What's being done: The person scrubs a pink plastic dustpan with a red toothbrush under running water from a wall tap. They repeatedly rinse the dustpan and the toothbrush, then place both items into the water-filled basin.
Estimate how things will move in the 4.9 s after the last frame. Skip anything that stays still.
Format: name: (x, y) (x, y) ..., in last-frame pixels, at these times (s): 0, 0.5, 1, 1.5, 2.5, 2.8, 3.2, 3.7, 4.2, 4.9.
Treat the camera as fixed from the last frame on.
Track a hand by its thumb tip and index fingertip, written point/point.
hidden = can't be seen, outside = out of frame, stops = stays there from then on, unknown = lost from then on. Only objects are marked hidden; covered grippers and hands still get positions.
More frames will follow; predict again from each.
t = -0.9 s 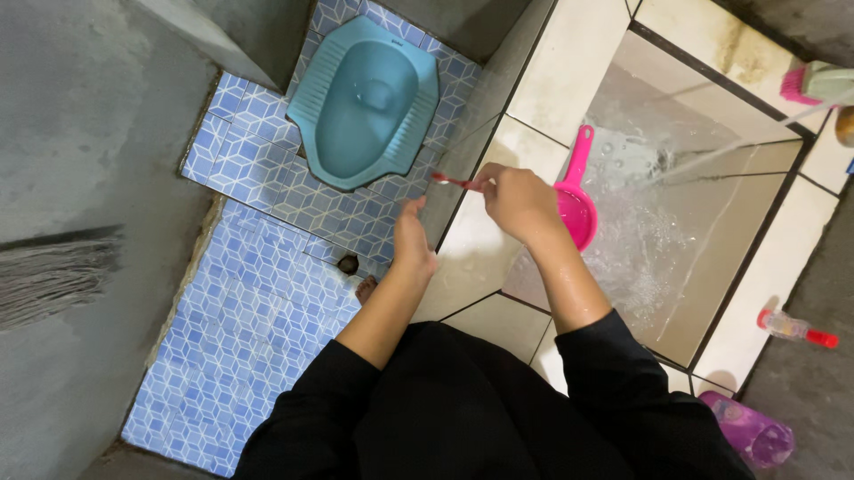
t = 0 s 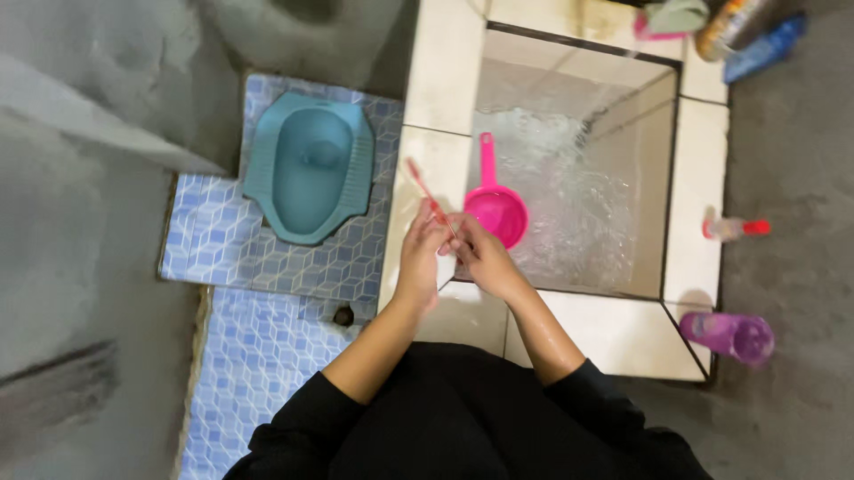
red toothbrush: (434, 204) (589, 216) (741, 76) outside outside outside outside stops
left hand: (440, 229)/(430, 200) (594, 258)/(592, 217) (710, 136)/(716, 91) (702, 74)/(704, 36) (709, 67)/(710, 27) (740, 52)/(735, 8) (705, 33)/outside (672, 35)/(672, 1) (649, 55)/(647, 29) (640, 62)/(639, 35)
right hand: (451, 240)/(446, 216) (575, 267)/(588, 229) (722, 101)/(728, 91) outside (745, 18)/outside outside outside outside outside outside

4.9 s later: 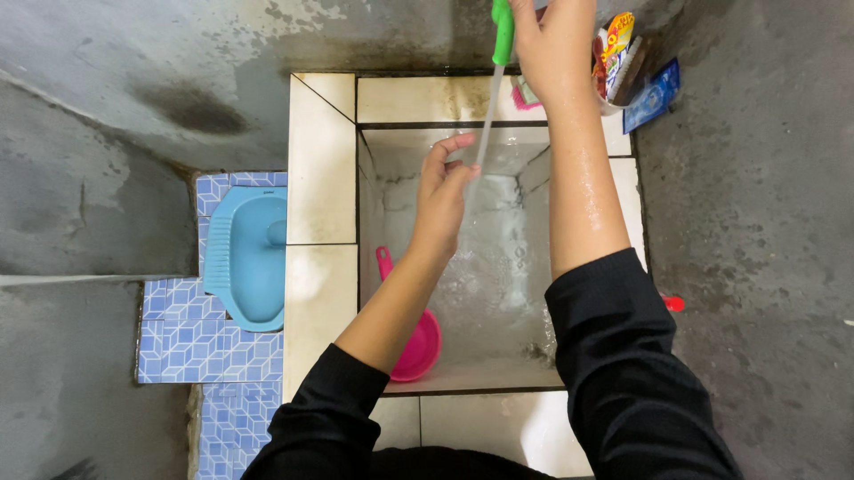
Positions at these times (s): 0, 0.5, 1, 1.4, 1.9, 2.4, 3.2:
green plastic tap with blue-white knob: (503, 19) (505, 32) (507, 47) (507, 47) hidden hidden hidden
left hand: (474, 171)/(471, 142) (474, 188)/(473, 160) (470, 201)/(467, 171) (473, 315)/(463, 308) (419, 427)/(424, 396) outside outside

